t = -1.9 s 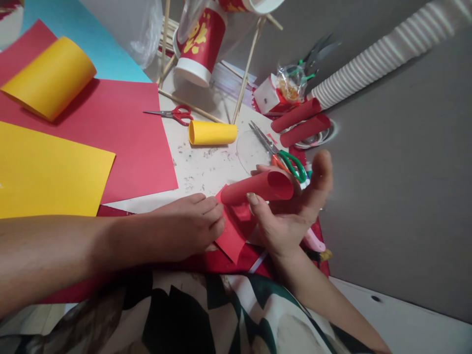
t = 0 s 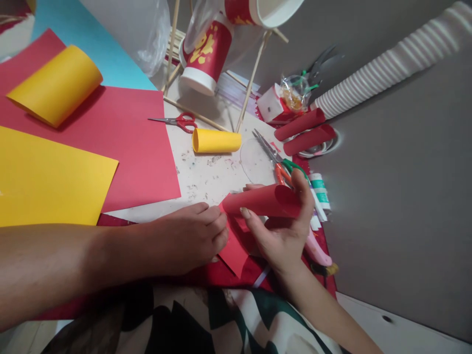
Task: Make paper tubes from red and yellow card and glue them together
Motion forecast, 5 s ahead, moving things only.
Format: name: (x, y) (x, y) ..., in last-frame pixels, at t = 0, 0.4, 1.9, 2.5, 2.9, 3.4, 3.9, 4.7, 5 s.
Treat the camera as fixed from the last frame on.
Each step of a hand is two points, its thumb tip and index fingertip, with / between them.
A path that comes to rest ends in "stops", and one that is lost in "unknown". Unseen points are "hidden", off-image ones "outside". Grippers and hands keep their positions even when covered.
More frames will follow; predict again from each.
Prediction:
red paper tube: (261, 202) (262, 200) (383, 188) (344, 213) (333, 215) (349, 165) (316, 213) (289, 204) (286, 197)
small red card piece: (235, 246) (233, 244) (252, 167) (255, 149) stops
left hand: (218, 253)/(222, 231) (216, 251)/(224, 228) (250, 196)/(251, 203) (305, 229)/outside (330, 247)/(422, 203) (380, 200)/(353, 157) (344, 233)/(294, 202) (343, 223)/(287, 195) (316, 219)/(287, 196)
right hand: (240, 210)/(299, 171) (238, 208)/(296, 166) (419, 191)/(435, 139) (339, 175)/(341, 165) (340, 172)/(330, 168) (329, 168)/(305, 165) (369, 208)/(348, 198) outside/(398, 230) (405, 202)/(380, 199)

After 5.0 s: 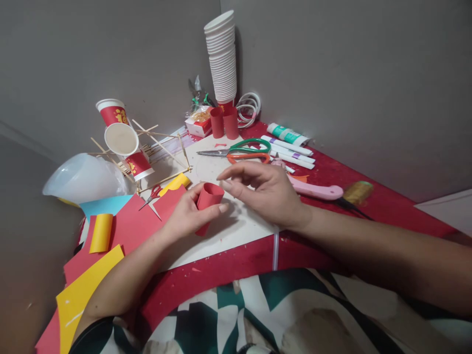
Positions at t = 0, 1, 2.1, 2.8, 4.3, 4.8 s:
red paper tube: (207, 206) (204, 193) (206, 190) (207, 193) (215, 199) (220, 186)
pink hot glue gun: (306, 188) (306, 188) (346, 135) (262, 168) (252, 169) (256, 155)
left hand: (229, 206)/(216, 201) (222, 198)/(213, 191) (222, 197)/(213, 189) (218, 199)/(211, 188) (216, 202)/(214, 188) (222, 209)/(208, 173)
right hand: (219, 183)/(219, 184) (231, 192)/(218, 175) (353, 151)/(357, 126) (248, 177)/(251, 194) (228, 193)/(236, 189) (232, 172)/(236, 170)

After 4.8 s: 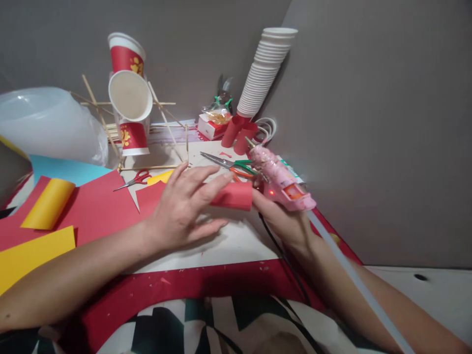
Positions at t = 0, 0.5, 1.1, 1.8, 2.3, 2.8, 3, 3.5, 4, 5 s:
red paper tube: (229, 196) (242, 177) (237, 189) (219, 174) (235, 188) (236, 191) (227, 207) (213, 207) (198, 185) (203, 193)
pink hot glue gun: (279, 178) (312, 165) (295, 170) (321, 174) (295, 173) (281, 176) (270, 191) (276, 195) (281, 213) (268, 224)
left hand: (225, 222)/(232, 179) (214, 175)/(205, 175) (232, 201)/(221, 207) (211, 176)/(203, 180) (219, 185)/(208, 188) (226, 224)/(235, 178) (234, 233)/(236, 183) (224, 221)/(221, 202) (198, 193)/(204, 175) (204, 200)/(208, 184)
right hand: (244, 186)/(247, 185) (267, 169)/(274, 179) (258, 176)/(260, 181) (272, 171)/(270, 182) (262, 180)/(267, 183) (256, 182)/(261, 183) (243, 195)/(248, 194) (240, 198)/(237, 192) (247, 219)/(234, 201) (237, 228)/(233, 223)

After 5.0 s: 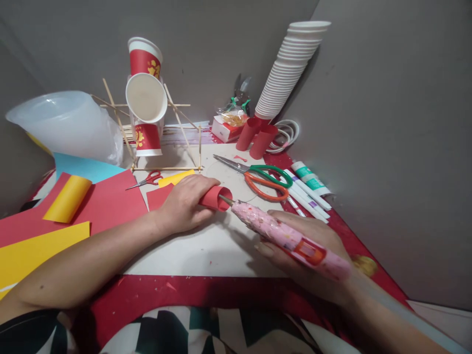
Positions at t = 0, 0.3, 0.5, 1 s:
right hand: (251, 239)/(246, 232) (249, 239)/(249, 236) (248, 238)/(257, 243) (250, 237)/(249, 235)

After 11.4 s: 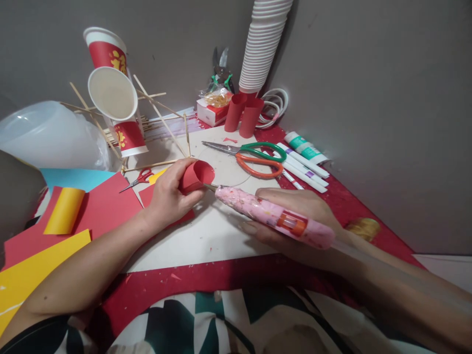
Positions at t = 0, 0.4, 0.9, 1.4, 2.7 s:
pink hot glue gun: (271, 214) (273, 212) (274, 211) (276, 209) (276, 204)
right hand: (238, 216)/(267, 226) (235, 216)/(245, 218) (237, 215)/(244, 217) (240, 211)/(239, 214) (247, 209)/(246, 214)

